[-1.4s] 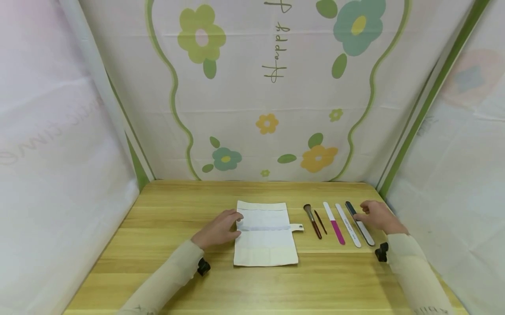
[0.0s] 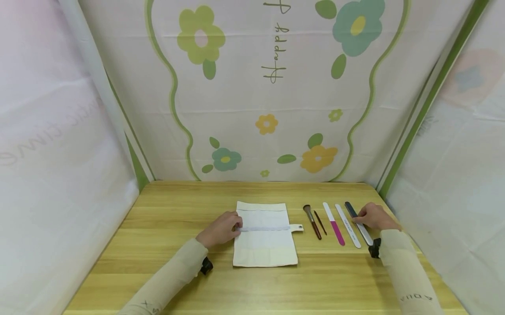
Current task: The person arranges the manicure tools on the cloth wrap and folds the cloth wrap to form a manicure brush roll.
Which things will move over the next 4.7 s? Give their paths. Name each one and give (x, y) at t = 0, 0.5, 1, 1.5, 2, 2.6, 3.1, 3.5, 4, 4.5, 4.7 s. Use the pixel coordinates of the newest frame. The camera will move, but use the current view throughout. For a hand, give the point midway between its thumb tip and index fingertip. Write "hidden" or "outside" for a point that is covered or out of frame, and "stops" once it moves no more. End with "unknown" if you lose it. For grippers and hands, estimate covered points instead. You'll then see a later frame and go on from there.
gray and white nail file: (359, 223) (358, 223) (354, 220) (337, 211) (305, 204) (253, 200) (247, 194) (248, 195) (247, 200) (247, 205) (247, 209)
right hand: (359, 223) (358, 223) (355, 222) (336, 212) (306, 204) (253, 201) (246, 194) (248, 196) (247, 199) (247, 206) (248, 209)

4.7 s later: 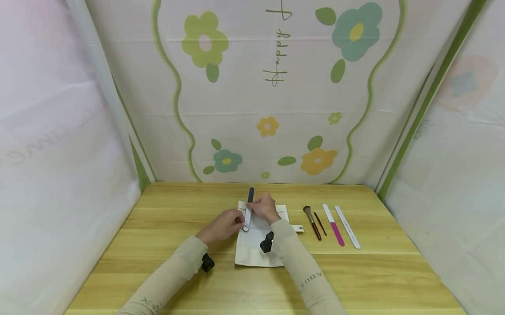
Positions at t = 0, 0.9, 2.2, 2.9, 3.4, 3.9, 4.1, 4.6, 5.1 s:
gray and white nail file: (249, 209) (247, 221) (246, 226) (246, 232) (244, 235) stops
left hand: (243, 227) (241, 231) (239, 251) (240, 251) (239, 252) (243, 239) (246, 234) (249, 231) (251, 233)
right hand: (249, 210) (250, 216) (246, 209) (244, 219) (249, 217) (299, 209) (325, 212) (337, 219) (334, 221)

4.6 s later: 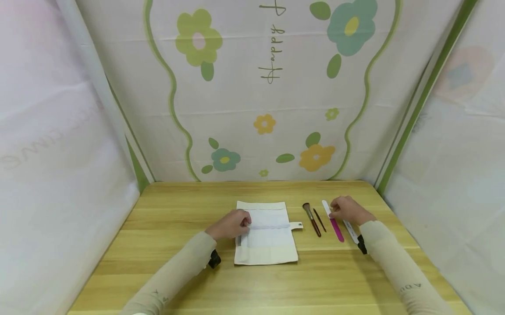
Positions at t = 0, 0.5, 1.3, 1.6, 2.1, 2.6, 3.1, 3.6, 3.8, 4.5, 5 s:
pink and white nail file: (333, 220) (333, 220) (330, 218) (321, 209) (286, 201) (256, 197) (252, 203) (253, 213) (253, 217) (253, 227) (253, 228)
right hand: (336, 215) (334, 217) (332, 216) (324, 206) (285, 198) (256, 193) (252, 201) (254, 210) (254, 214) (254, 222) (254, 213)

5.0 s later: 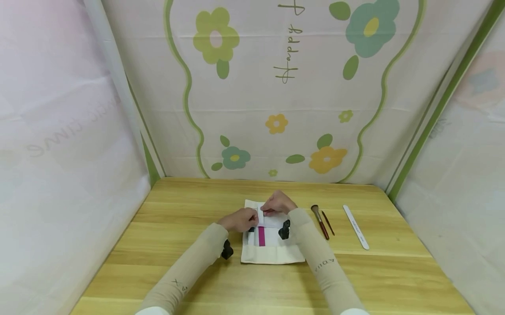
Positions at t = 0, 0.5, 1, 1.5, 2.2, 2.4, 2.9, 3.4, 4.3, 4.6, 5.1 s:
white nail file: (356, 227) (356, 227) (356, 227) (356, 227) (356, 227) (356, 227) (356, 227) (356, 226) (349, 217) (337, 212) (308, 204)
left hand: (256, 226) (256, 226) (256, 226) (258, 225) (268, 229) stops
right hand: (262, 212) (264, 215) (264, 220) (303, 207) (364, 217) (364, 219) (360, 225) (358, 226) (353, 214) (338, 210) (308, 203)

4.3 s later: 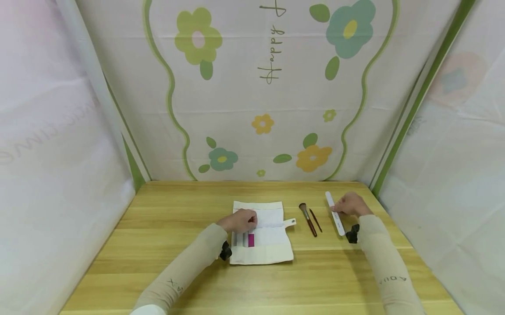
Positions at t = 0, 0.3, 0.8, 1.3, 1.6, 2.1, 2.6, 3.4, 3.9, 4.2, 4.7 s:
white nail file: (335, 214) (323, 209) (295, 203) (267, 199) (262, 198) (261, 202) (258, 208) (258, 219) (259, 224) stops
right hand: (339, 211) (325, 207) (296, 202) (267, 197) (261, 195) (260, 200) (259, 207) (259, 218) (260, 222) (260, 218) (260, 216)

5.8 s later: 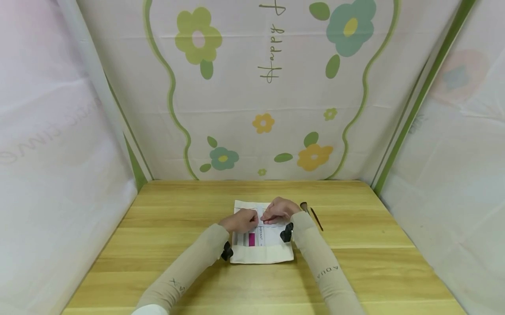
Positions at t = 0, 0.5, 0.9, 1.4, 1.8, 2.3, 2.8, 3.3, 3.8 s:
left hand: (256, 226) (256, 227) (258, 229) (260, 226) (265, 226) stops
right hand: (262, 220) (263, 223) (282, 213) (311, 208) (316, 210) (318, 216) stops

